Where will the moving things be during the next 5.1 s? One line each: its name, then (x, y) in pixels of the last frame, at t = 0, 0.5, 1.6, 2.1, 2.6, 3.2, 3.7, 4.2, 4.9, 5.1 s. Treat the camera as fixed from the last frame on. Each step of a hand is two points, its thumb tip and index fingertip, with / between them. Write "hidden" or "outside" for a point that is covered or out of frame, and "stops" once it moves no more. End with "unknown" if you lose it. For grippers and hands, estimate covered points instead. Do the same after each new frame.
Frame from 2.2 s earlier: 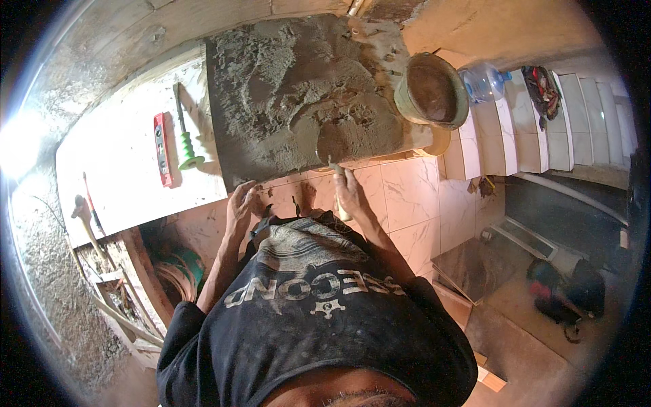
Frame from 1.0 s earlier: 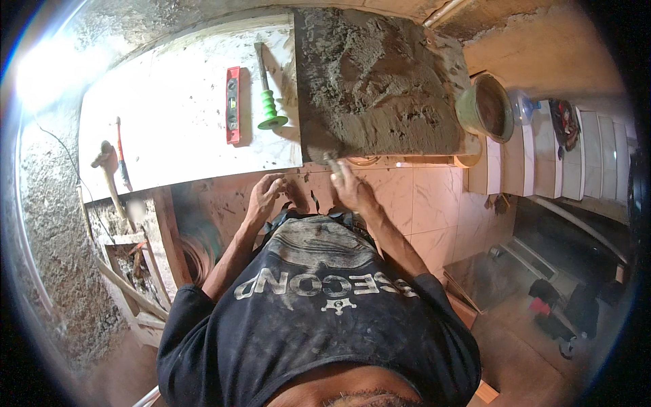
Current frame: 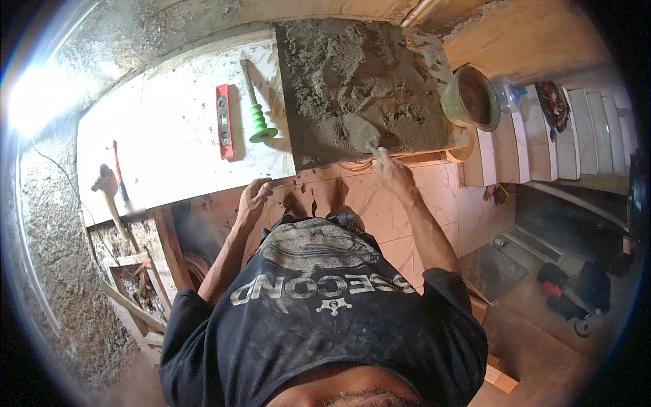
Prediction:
masonry trowel with pale handle: (370, 146) (375, 135) (418, 138) (431, 144) (420, 145) (367, 84) (343, 84) (327, 104) (326, 59) (318, 95)
left hand: (267, 184)/(269, 180) (265, 203)/(268, 199) (354, 139)/(349, 136) (358, 135)/(352, 131) (417, 63)/(406, 60) (283, 217)/(281, 216) (265, 211)/(261, 209) (254, 143)/(244, 134) (260, 147)/(238, 144) (261, 147)/(240, 143)
right hand: (375, 161)/(378, 150) (384, 153)/(383, 143) (434, 156)/(432, 142) (445, 162)/(442, 152) (434, 165)/(432, 155) (384, 99)/(375, 88) (356, 83)/(354, 90) (336, 111)/(336, 115) (333, 58)/(333, 59) (328, 95)/(333, 99)

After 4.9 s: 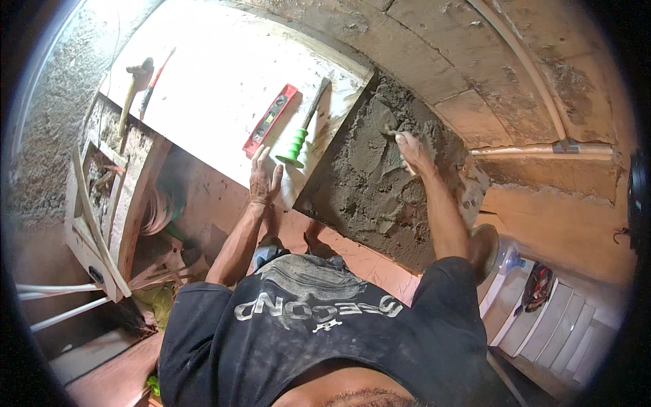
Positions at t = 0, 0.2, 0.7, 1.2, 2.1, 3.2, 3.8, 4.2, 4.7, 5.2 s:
masonry trowel with pale handle: (390, 131) (359, 158) (430, 158) (344, 183) (351, 181) (330, 225) (348, 215) (348, 201) (331, 225) (355, 214)
right hand: (395, 137)/(394, 135) (367, 166)/(368, 170) (439, 163)/(431, 166) (352, 198)/(351, 192) (364, 192)/(365, 190) (342, 238)/(344, 230) (362, 224)/(359, 216) (359, 216)/(358, 205) (344, 244)/(346, 233) (362, 228)/(359, 223)

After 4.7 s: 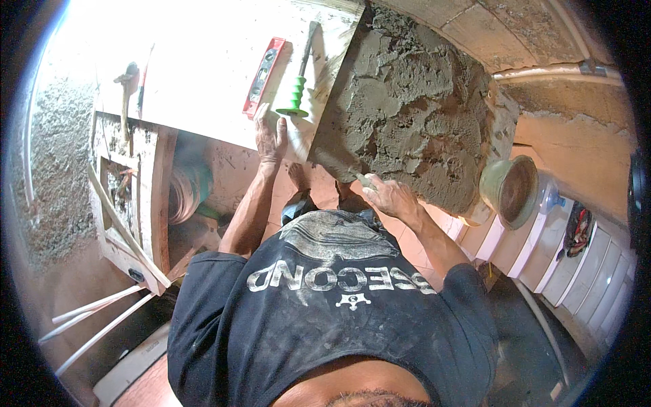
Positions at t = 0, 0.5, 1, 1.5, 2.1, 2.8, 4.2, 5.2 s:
masonry trowel with pale handle: (352, 172) (376, 156) (382, 186) (383, 173) (401, 174) (423, 176) (448, 206) (435, 202)
right hand: (368, 191)/(369, 178) (385, 171)/(382, 167) (385, 212)/(392, 206) (376, 192)/(383, 193) (395, 187)/(400, 185) (424, 194)/(427, 195) (452, 229)/(451, 227) (435, 224)/(437, 221)

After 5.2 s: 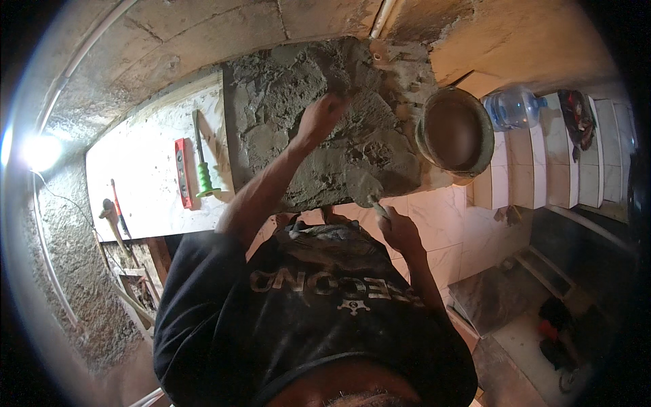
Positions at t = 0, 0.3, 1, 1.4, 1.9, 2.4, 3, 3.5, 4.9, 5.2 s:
masonry trowel with pale handle: (371, 197) (363, 183) (380, 123) (307, 115) (363, 104) (391, 93) (390, 75) (365, 65) (405, 89) (407, 95)
left hand: (342, 108)/(338, 105) (305, 181)/(302, 176) (288, 192)/(285, 184) (212, 171)/(203, 164) (221, 195)/(213, 183) (242, 202)/(235, 189) (246, 205)/(233, 191) (244, 207)/(230, 194) stops
right hand: (381, 219)/(386, 213) (374, 203)/(379, 195) (383, 138)/(391, 134) (319, 132)/(326, 122) (360, 109)/(370, 109) (390, 99)/(400, 98) (387, 81)/(399, 77) (361, 71)/(375, 76) (393, 103)/(414, 98) (397, 107)/(413, 106)

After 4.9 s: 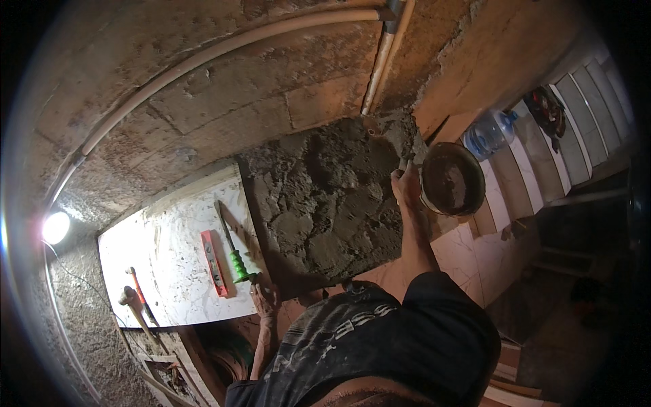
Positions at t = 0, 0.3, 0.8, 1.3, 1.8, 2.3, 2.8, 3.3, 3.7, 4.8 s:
masonry trowel with pale handle: (403, 156) (406, 161) (395, 159) (391, 175) (406, 193) (406, 164) (391, 159) (401, 162) (399, 163) (349, 198)
right hand: (396, 171)/(412, 161) (400, 174)/(412, 169) (394, 160)/(391, 164) (394, 176)/(391, 181) (410, 196)/(404, 198) (409, 166)/(402, 168) (394, 160)/(390, 163) (405, 163)/(402, 165) (402, 165)/(400, 168) (361, 199)/(357, 204)

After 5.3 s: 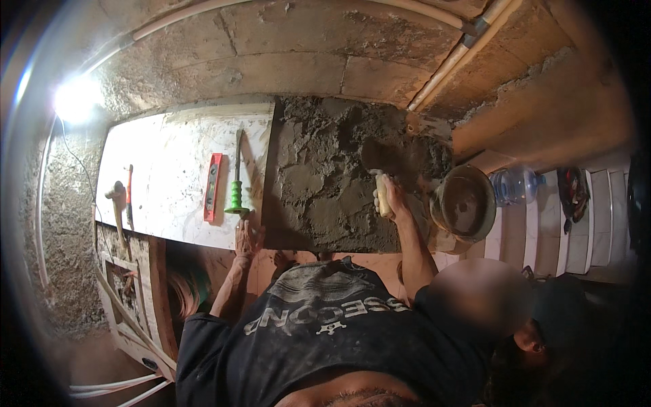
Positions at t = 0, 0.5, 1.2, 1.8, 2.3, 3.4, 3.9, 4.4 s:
masonry trowel with pale handle: (377, 170) (403, 150) (400, 149) (410, 149) (391, 142) (346, 137) (361, 129) (346, 111)
right hand: (387, 175)/(379, 181) (407, 153)/(397, 161) (402, 154)/(407, 163) (423, 151)/(412, 153) (397, 156)/(405, 150) (357, 136)/(357, 139) (362, 135)/(363, 140) (347, 125)/(351, 114)

